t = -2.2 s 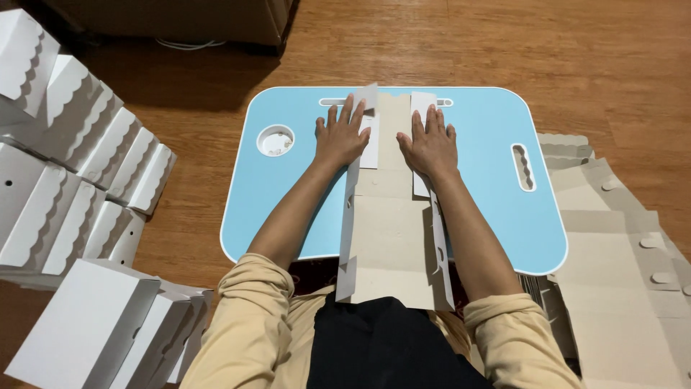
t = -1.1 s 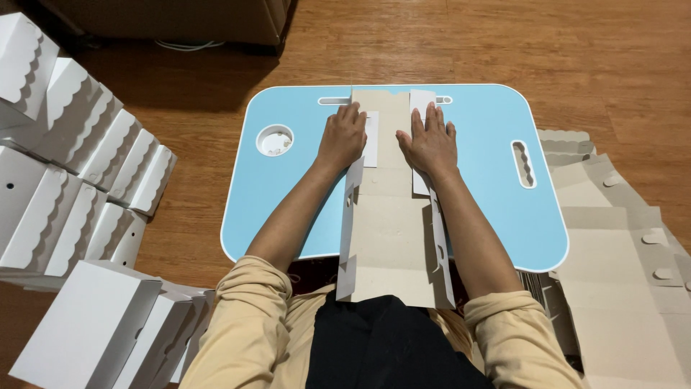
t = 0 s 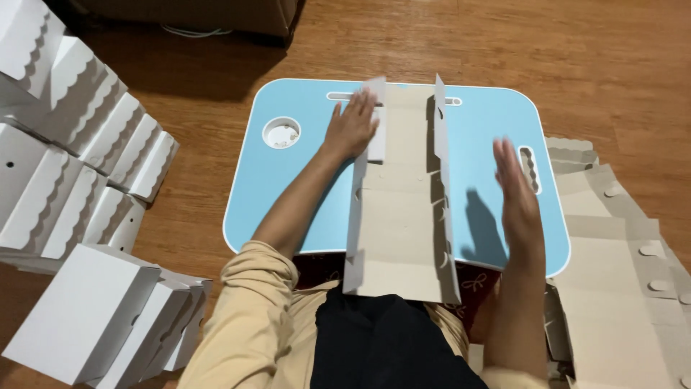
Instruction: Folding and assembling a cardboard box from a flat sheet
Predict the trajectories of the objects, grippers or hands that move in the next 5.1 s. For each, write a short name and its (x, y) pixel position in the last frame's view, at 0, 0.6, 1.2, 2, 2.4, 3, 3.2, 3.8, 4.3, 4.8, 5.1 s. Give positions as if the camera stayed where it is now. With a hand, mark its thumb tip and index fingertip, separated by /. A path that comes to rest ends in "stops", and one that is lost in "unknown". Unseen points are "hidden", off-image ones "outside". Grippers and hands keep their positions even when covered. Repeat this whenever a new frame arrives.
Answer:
white cardboard box blank: (403, 190) (399, 188) (398, 177) (386, 172) (387, 173) (394, 172) (394, 173) (392, 173) (388, 169) (382, 165) (382, 165)
left hand: (376, 119)/(374, 96) (363, 287)/(351, 266) (377, 278)/(367, 256) (354, 247)/(352, 242) (332, 232)/(328, 231) (327, 218)/(326, 213) (335, 212)/(326, 216) (323, 209)/(320, 203) (429, 269)/(421, 250) (422, 252)/(417, 243) (420, 252)/(417, 242)
right hand: (507, 179)/(506, 146) (450, 288)/(451, 273) (417, 281)/(428, 261) (419, 268)/(423, 252) (418, 257)/(424, 246) (426, 231)/(436, 240) (424, 228)/(439, 243) (427, 234)/(435, 247) (426, 230)/(428, 242) (432, 240)/(428, 230) (426, 245)/(429, 228)

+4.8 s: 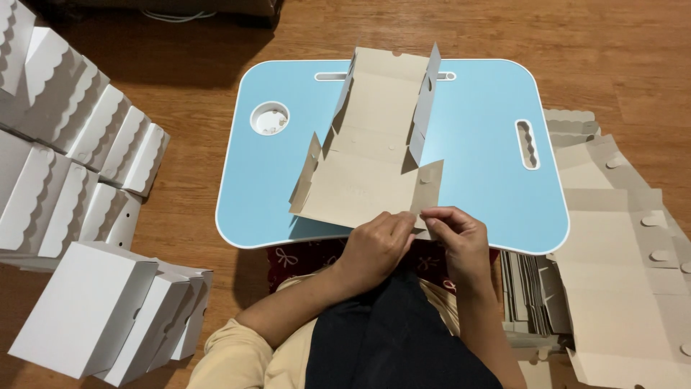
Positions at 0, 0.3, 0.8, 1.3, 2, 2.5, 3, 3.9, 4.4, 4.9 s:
white cardboard box blank: (373, 145) (373, 144) (367, 147) (367, 147) (367, 147) (385, 145) (396, 141) (403, 140) (407, 124) (415, 116)
left hand: (416, 232)/(410, 223) (414, 232)/(411, 222) (415, 232)/(419, 222) (418, 231)/(426, 218) (381, 218)/(399, 195) (352, 206)/(355, 196) (369, 222)/(362, 216) (383, 224)/(379, 213) (401, 195)/(395, 171) (417, 183)/(410, 151)
right hand: (426, 220)/(422, 210) (420, 225)/(423, 208) (417, 226)/(424, 199) (426, 217)/(426, 210) (424, 224)/(428, 206) (419, 220)/(423, 206) (373, 231)/(374, 216) (401, 218)/(394, 200) (429, 193)/(429, 169) (446, 182)/(442, 158)

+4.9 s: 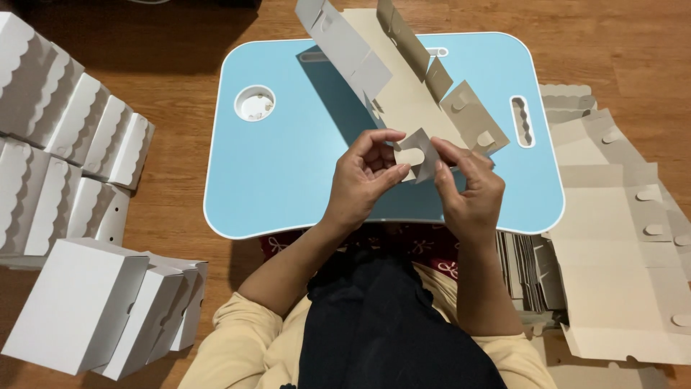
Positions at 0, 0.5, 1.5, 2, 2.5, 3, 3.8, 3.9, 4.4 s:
white cardboard box blank: (406, 95) (399, 97) (382, 122) (386, 121) (388, 121) (393, 120) (391, 113) (388, 115) (383, 115)
left hand: (409, 167)/(402, 133) (400, 171)/(391, 138) (330, 155)/(320, 134) (348, 84)/(328, 74) (357, 92)/(354, 88) (392, 58)/(393, 47) (436, 116)/(436, 104) (430, 124)/(433, 111) (426, 132)/(429, 125)
right hand: (440, 164)/(435, 139) (415, 169)/(410, 149) (498, 162)/(499, 142) (457, 70)/(454, 66) (444, 71)/(432, 81) (450, 118)/(448, 127) (463, 118)/(466, 105) (456, 121)/(463, 107) (443, 129)/(450, 111)

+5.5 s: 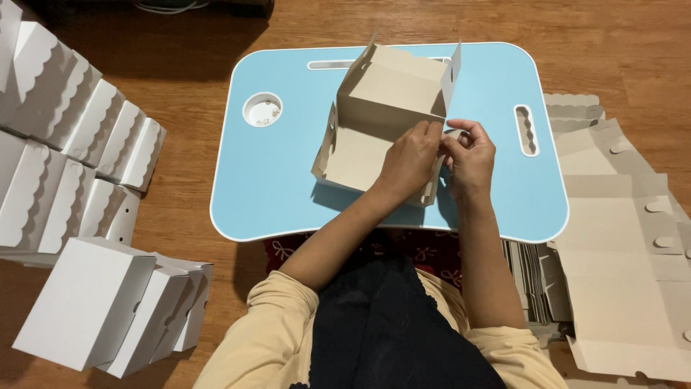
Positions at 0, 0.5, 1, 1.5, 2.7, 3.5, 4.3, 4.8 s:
white cardboard box blank: (385, 124) (385, 123) (391, 127) (392, 131) (398, 128) (405, 132) (411, 133) (412, 130)
left hand: (438, 150)/(435, 139) (432, 154)/(435, 143) (363, 117)/(368, 97) (337, 124)/(336, 113) (341, 149)/(336, 133) (363, 150)/(359, 133) (362, 148)/(352, 129) (364, 145)/(353, 135)
right hand: (441, 135)/(450, 124) (447, 129)/(447, 118) (441, 136)/(443, 120) (460, 125)/(460, 110) (368, 147)/(360, 129) (386, 154)/(383, 142) (377, 159)/(371, 139) (376, 156)/(370, 138)

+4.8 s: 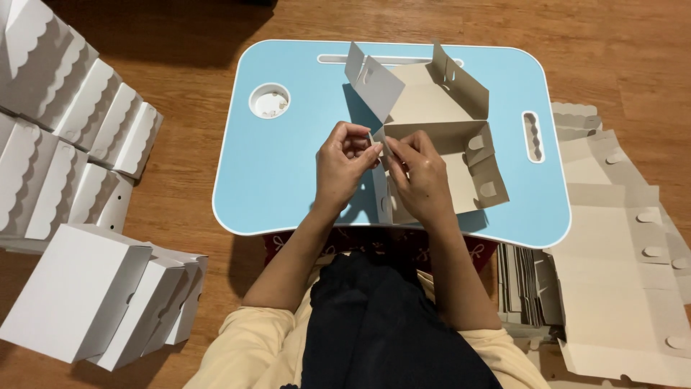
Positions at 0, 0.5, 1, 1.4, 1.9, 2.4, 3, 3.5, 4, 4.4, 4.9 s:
white cardboard box blank: (432, 132) (429, 129) (426, 139) (428, 142) (425, 140) (420, 135) (415, 142) (395, 153) (394, 152) (397, 144) (400, 142)
left hand: (380, 144)/(369, 133) (373, 142)/(365, 128) (374, 142)/(352, 109) (383, 153)/(373, 107) (374, 138)/(362, 99) (384, 93)/(364, 70) (362, 104)/(347, 72) (449, 198)/(429, 179) (424, 180)/(424, 177) (443, 174)/(444, 184) (447, 178)/(450, 183)
right hand: (392, 156)/(387, 137) (381, 160)/(375, 136) (505, 105)/(510, 76) (491, 95)/(481, 89) (486, 95)/(472, 93) (469, 101)/(465, 81) (458, 163)/(521, 113) (426, 189)/(462, 157) (439, 198)/(456, 185) (457, 192)/(461, 187) (460, 187)/(465, 181)

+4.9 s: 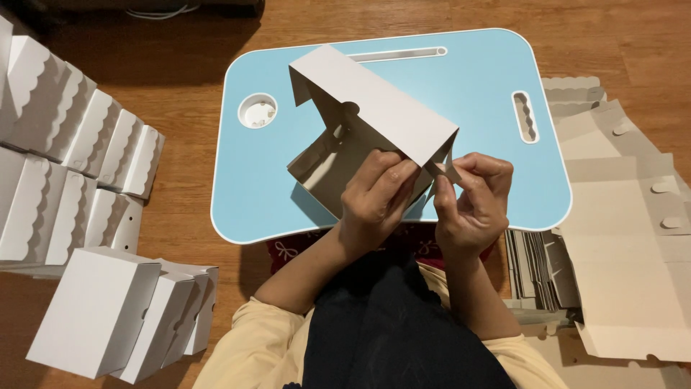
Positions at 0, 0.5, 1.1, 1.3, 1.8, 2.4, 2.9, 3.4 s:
left hand: (416, 164)/(419, 169) (418, 159)/(420, 166) (426, 168)/(428, 166) (431, 172)/(430, 169) (427, 169)/(426, 167) (429, 171)/(423, 170) (425, 165)/(419, 167) (424, 166)/(423, 170)

